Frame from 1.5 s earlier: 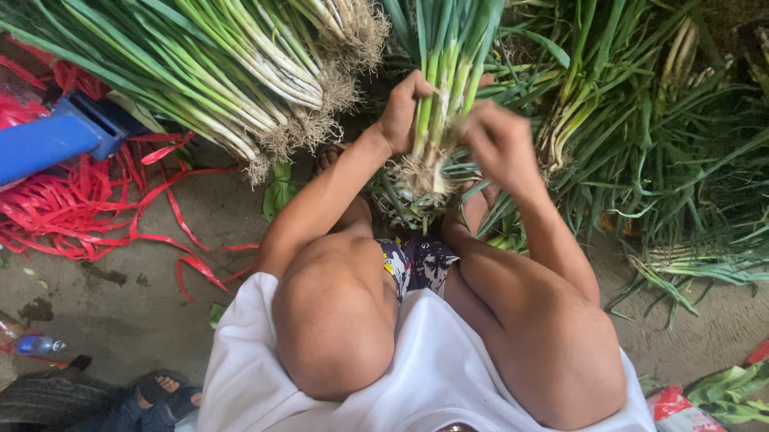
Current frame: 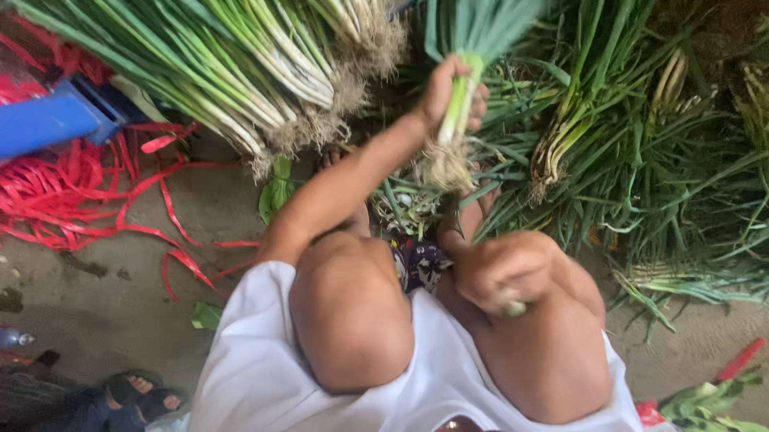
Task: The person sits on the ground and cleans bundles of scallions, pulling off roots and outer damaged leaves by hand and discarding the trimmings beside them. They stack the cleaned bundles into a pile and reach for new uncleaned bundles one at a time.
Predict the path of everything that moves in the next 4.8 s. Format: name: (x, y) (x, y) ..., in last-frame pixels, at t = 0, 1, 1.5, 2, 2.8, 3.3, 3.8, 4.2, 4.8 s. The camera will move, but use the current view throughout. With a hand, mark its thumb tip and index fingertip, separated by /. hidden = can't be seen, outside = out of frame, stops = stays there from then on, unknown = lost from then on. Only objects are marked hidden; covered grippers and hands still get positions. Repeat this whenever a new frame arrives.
thick-stemmed scallion bunch: (465, 74) (458, 61) (474, 75) (480, 63) (494, 36) outside outside (268, 2) outside
slender white-stemmed scallion bunch: (577, 102) (577, 102) (577, 102) (577, 102) (577, 102) (577, 102) (577, 102) (577, 102) (602, 95)
left hand: (474, 70)/(489, 83) (478, 56)/(481, 51) (486, 73)/(443, 31) (493, 81)/(489, 54) (525, 57)/outside unknown
right hand: (439, 291)/(459, 261) (454, 154)/(453, 154) (486, 132)/(492, 106) (478, 127)/(477, 122) (501, 159)/(552, 82) (343, 27)/outside (349, 79)/(324, 17) (506, 136)/(540, 117) (557, 154)/(562, 128)

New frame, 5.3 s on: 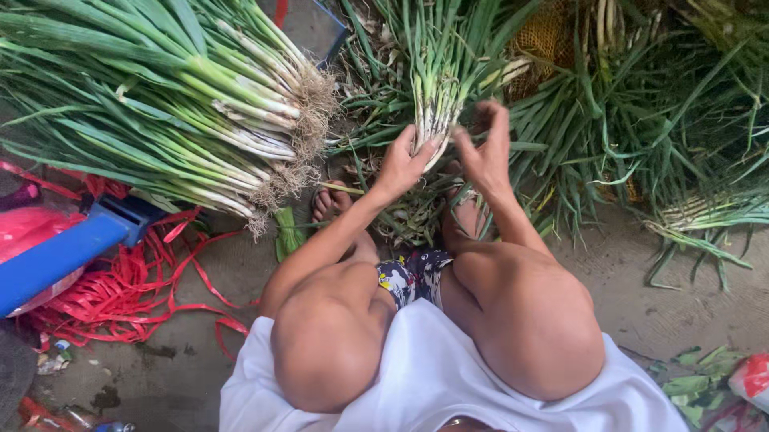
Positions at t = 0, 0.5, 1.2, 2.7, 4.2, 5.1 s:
slender white-stemmed scallion bunch: (439, 84) (430, 86) (423, 88) (405, 76) (425, 64) (452, 87)
left hand: (434, 141)/(433, 132) (423, 136)/(425, 127) (407, 119)/(419, 125) (398, 121)/(407, 126) (391, 113)/(405, 120) (415, 138)/(433, 167)
right hand: (459, 128)/(480, 106) (421, 186)/(422, 180) (426, 179)/(418, 177) (404, 119)/(414, 117) (559, 71)/(570, 50) (455, 90)/(457, 119)

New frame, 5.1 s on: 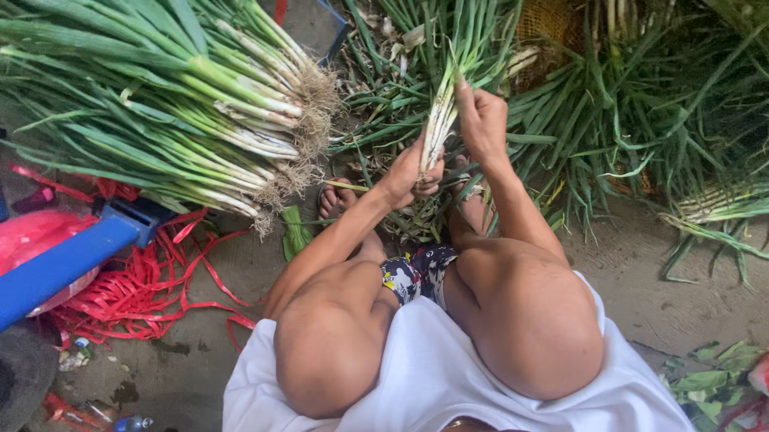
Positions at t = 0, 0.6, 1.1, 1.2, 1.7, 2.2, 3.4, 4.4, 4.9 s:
slender white-stemmed scallion bunch: (457, 78) (421, 81) (428, 81) (425, 78) (428, 79) (437, 49) (431, 37) (148, 144) (166, 135)
left hand: (420, 131)/(439, 160) (397, 140)/(419, 149) (409, 141)/(429, 151) (407, 139)/(426, 145) (429, 138)/(436, 123) (431, 141)/(420, 113) (459, 142)/(443, 109) (200, 129)/(106, 141) (194, 121)/(114, 123)
right hand: (459, 80)/(462, 111) (747, 15)/(727, 16) (464, 97)/(466, 90) (458, 123)/(458, 117) (395, 271)/(387, 275) (436, 91)/(427, 66) (462, 110)/(460, 90) (246, 186)/(215, 125) (267, 203)/(231, 157)

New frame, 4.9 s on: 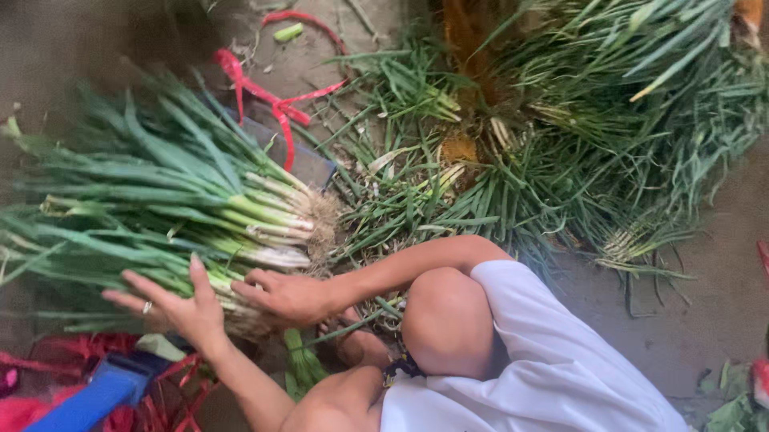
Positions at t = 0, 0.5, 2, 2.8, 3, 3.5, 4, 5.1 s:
short leafy scallion bunch: (423, 94) (423, 94) (429, 111) (430, 204) (398, 204) (400, 213) (399, 218) (398, 221)
left hand: (197, 263)/(122, 277) (207, 288)/(138, 300) (384, 286)/(389, 267) (428, 230)/(426, 218) (388, 215)/(400, 223) (397, 230)/(404, 221) (392, 241)/(398, 232) (387, 234)/(396, 233)
right hand: (267, 324)/(235, 285) (323, 257)/(310, 248) (431, 125)/(449, 100) (446, 228)/(442, 232) (440, 225)/(438, 221) (423, 229)/(424, 222) (415, 224)/(420, 208) (425, 335)/(419, 332)

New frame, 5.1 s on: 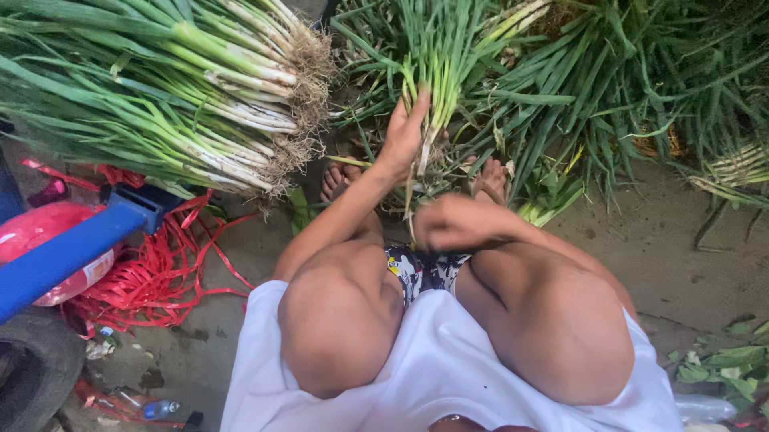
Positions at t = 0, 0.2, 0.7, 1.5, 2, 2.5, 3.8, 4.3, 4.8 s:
short leafy scallion bunch: (437, 78) (434, 83) (473, 114) (451, 76) (459, 53) (456, 30) (132, 121) (171, 143) (171, 143)
small thin scallion bunch: (499, 30) (499, 30) (499, 30) (499, 30) (499, 30) (499, 30) hidden (483, 48) (464, 58)
left hand: (422, 93)/(436, 93) (411, 94)/(433, 100) (438, 126)/(469, 132) (436, 110)/(464, 116) (449, 98)/(465, 118) (457, 69)/(470, 75) (247, 121)/(237, 86) (217, 144)/(167, 119) (421, 147)/(436, 113)
right hand: (436, 228)/(431, 222) (451, 213)/(448, 206) (485, 51)/(473, 45) (488, 102)/(489, 94) (474, 76)/(477, 73) (463, 139)/(461, 129) (274, 161)/(233, 106) (531, 41)/(517, 5) (674, 18)/(684, 3)

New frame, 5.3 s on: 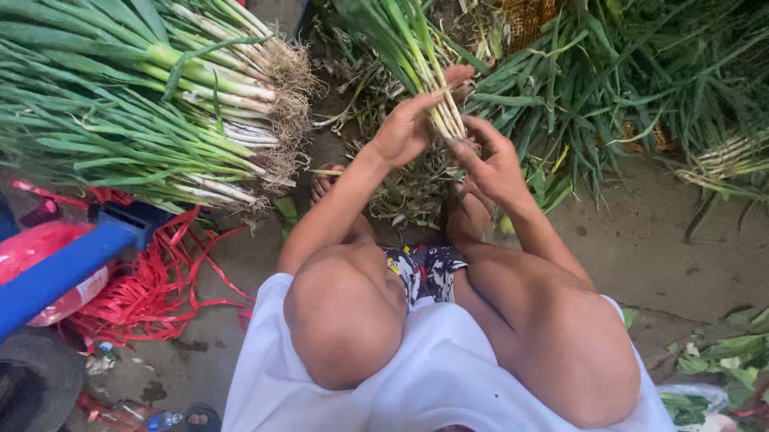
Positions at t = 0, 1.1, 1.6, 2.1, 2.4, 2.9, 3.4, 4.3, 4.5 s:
small thin scallion bunch: (421, 72) (416, 73) (425, 83) (425, 85) (432, 93) (423, 93) (417, 90) (405, 32) (395, 32)
left hand: (438, 95)/(460, 70) (417, 105)/(441, 79) (408, 92)/(435, 117) (414, 104)/(432, 114) (446, 133)/(451, 127) (429, 109)/(432, 119) (425, 118)/(431, 117) (417, 68)/(422, 75) (411, 54)/(408, 71)
right hand: (455, 147)/(456, 123) (438, 259)/(443, 253) (437, 113)/(446, 103) (435, 122)/(438, 124) (451, 140)/(457, 135) (494, 82)/(507, 71) (487, 139)/(481, 128) (425, 135)/(420, 125) (409, 231)/(399, 227)

